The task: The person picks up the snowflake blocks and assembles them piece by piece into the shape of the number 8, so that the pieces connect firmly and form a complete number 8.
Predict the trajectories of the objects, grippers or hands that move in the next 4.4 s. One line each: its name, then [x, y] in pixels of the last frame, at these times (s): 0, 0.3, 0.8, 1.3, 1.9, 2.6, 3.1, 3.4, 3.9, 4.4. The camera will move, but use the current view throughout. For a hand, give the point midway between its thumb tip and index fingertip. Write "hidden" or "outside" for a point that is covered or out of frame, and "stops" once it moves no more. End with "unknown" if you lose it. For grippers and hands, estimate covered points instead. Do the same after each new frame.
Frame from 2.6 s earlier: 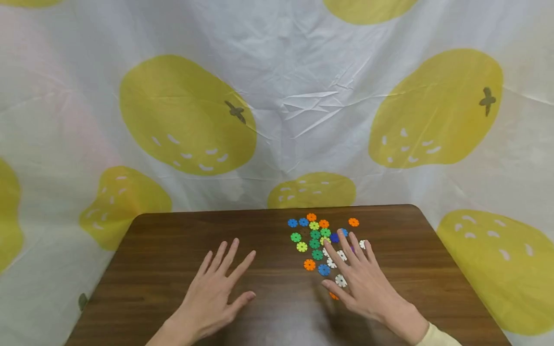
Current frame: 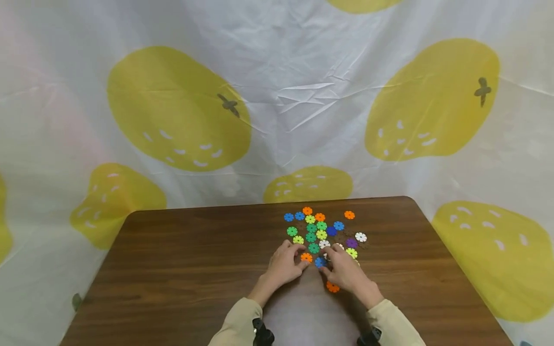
orange snowflake block: [306, 258] [304, 259] [295, 260] [290, 264] [289, 266] [285, 279] [279, 286] [268, 286] [266, 292] [268, 292]
blue snowflake block: [320, 261] [320, 262] [316, 262] [304, 260] [300, 263] [293, 277] [288, 283] [277, 284] [276, 293] [277, 293]
left hand: [309, 251] [307, 254] [297, 253] [293, 256] [291, 259] [289, 270] [283, 276] [274, 276] [273, 281] [274, 282]
right hand: [321, 257] [321, 259] [318, 255] [308, 254] [305, 258] [299, 271] [293, 277] [308, 268] [323, 255] [322, 255]

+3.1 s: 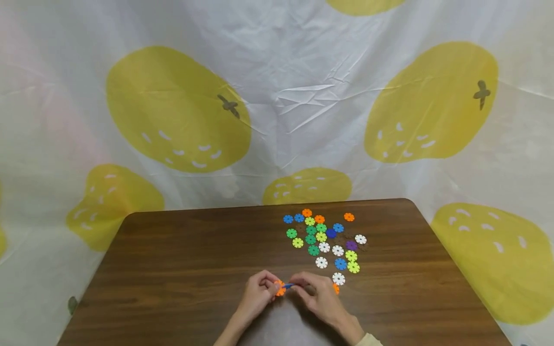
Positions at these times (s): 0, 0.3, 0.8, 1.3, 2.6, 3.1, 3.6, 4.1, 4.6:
orange snowflake block: [279, 288] [267, 288] [265, 294] [267, 294] [264, 281] [262, 280] [264, 284] [266, 287] [263, 280]
blue snowflake block: [287, 285] [277, 287] [276, 295] [277, 296] [274, 280] [272, 278] [274, 283] [276, 289] [274, 280]
white snowflake block: [321, 262] [321, 262] [321, 262] [317, 261] [299, 270] [285, 279] [284, 283] [285, 287] [283, 277]
left hand: [282, 278] [274, 278] [273, 283] [274, 284] [269, 271] [267, 270] [269, 276] [272, 279] [268, 273]
right hand: [293, 279] [308, 270] [322, 257] [321, 257] [303, 265] [290, 270] [287, 275] [287, 277] [287, 266]

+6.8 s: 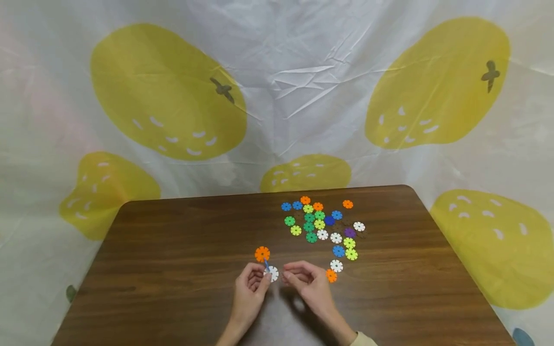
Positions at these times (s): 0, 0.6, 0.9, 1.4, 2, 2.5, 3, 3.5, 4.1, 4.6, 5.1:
orange snowflake block: [262, 254] [255, 261] [249, 263] [254, 259] [260, 248] [261, 245] [262, 245] [270, 243] [265, 240] [268, 244] [269, 246]
blue snowflake block: [267, 264] [258, 272] [254, 274] [257, 269] [263, 258] [264, 255] [266, 255] [272, 254] [262, 252] [265, 254] [266, 256]
white snowflake block: [272, 274] [262, 282] [259, 283] [261, 280] [267, 268] [268, 266] [270, 266] [275, 266] [262, 262] [262, 265] [263, 267]
orange snowflake block: [331, 276] [331, 276] [331, 276] [331, 275] [307, 270] [284, 269] [281, 269] [284, 269] [269, 273] stops
left hand: [274, 268] [265, 274] [261, 276] [264, 271] [268, 262] [269, 258] [271, 261] [276, 260] [265, 253] [266, 256] [267, 258]
right hand: [288, 266] [324, 258] [332, 268] [331, 271] [310, 266] [288, 266] [286, 266] [288, 269] [314, 261] [336, 257] [336, 260]

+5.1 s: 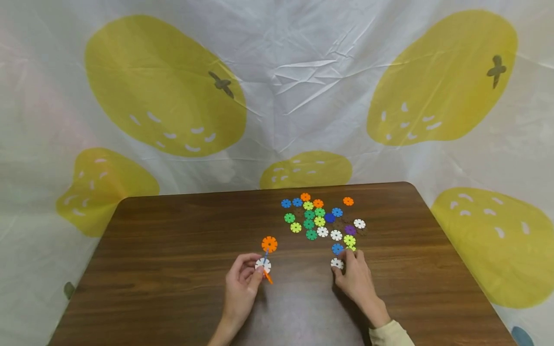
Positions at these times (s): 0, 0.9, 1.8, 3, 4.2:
orange snowflake block: [269, 244] [256, 238] [253, 240] [263, 235] [280, 236]
blue snowflake block: [266, 255] [256, 250] [254, 251] [262, 246] [272, 244]
white snowflake block: [263, 265] [257, 260] [257, 263] [261, 256] [265, 252]
orange snowflake block: [267, 277] [264, 270] [267, 270] [268, 267] [265, 263]
white snowflake block: [337, 263] [290, 271] [277, 276] [274, 274] [266, 275]
right hand: [337, 258] [294, 267] [282, 271] [281, 269] [353, 242]

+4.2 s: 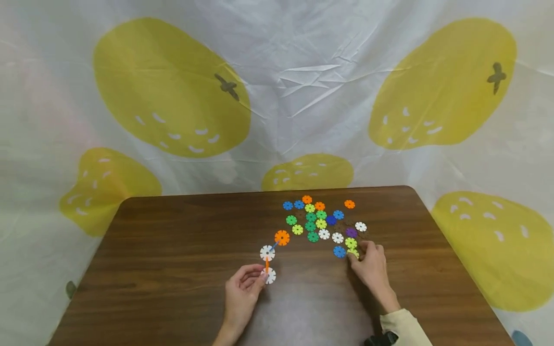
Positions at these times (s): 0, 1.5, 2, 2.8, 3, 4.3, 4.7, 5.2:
orange snowflake block: [282, 237] [285, 230] [280, 228] [278, 227] [279, 226] [279, 225] [276, 223] [272, 221]
blue snowflake block: [274, 245] [277, 238] [273, 235] [273, 237] [272, 234] [272, 233] [269, 231] [265, 228]
white snowflake block: [267, 253] [271, 246] [269, 244] [268, 245] [267, 243] [266, 242] [263, 240] [260, 238]
orange snowflake block: [267, 264] [271, 258] [271, 256] [272, 258] [269, 254] [267, 255] [265, 252] [261, 250]
white snowflake block: [269, 276] [273, 269] [274, 265] [276, 268] [272, 265] [270, 264] [268, 262] [266, 260]
yellow-green snowflake block: [353, 254] [318, 261] [290, 269] [285, 273] [281, 272] [278, 273] [277, 270] [275, 267]
yellow-green snowflake block: [351, 243] [351, 243] [351, 243] [351, 243] [351, 243] [350, 242] [350, 246] [319, 261]
left hand: [271, 266] [274, 259] [275, 259] [275, 261] [273, 258] [271, 256] [269, 254] [267, 253]
right hand: [354, 245] [322, 257] [295, 264] [288, 268] [285, 268] [351, 239] [350, 240] [321, 254]

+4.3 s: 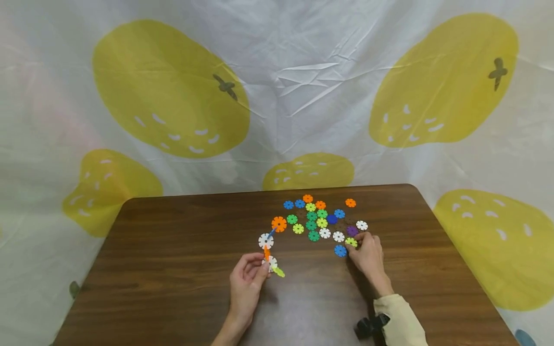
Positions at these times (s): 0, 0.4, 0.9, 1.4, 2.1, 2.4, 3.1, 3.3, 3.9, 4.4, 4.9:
orange snowflake block: [279, 224] [276, 222] [272, 220] [271, 219] [269, 222] [270, 223] [288, 219] [289, 220] [291, 223] [291, 223] [287, 218]
white snowflake block: [266, 241] [263, 239] [260, 237] [259, 237] [259, 240] [260, 241] [272, 232] [273, 232] [272, 232] [271, 231] [268, 227]
orange snowflake block: [267, 255] [265, 252] [262, 250] [261, 250] [261, 252] [262, 254] [272, 243] [272, 243] [269, 242] [266, 242] [265, 238]
white snowflake block: [270, 263] [268, 261] [266, 259] [266, 258] [266, 261] [268, 263] [271, 254] [270, 254] [265, 253] [263, 252] [261, 248]
yellow-green snowflake block: [278, 272] [277, 269] [275, 267] [275, 266] [276, 267] [276, 269] [278, 264] [277, 264] [270, 264] [269, 264] [267, 259]
yellow-green snowflake block: [351, 241] [351, 245] [319, 260] [289, 274] [289, 271] [287, 272] [286, 272] [285, 271] [277, 272] [275, 271] [274, 268]
left hand: [271, 256] [269, 253] [267, 252] [267, 252] [267, 254] [268, 257] [273, 255] [283, 265] [276, 264] stops
right hand: [352, 238] [351, 239] [321, 254] [293, 267] [292, 267] [291, 268] [291, 269] [291, 269] [322, 250] [340, 246] [334, 251]

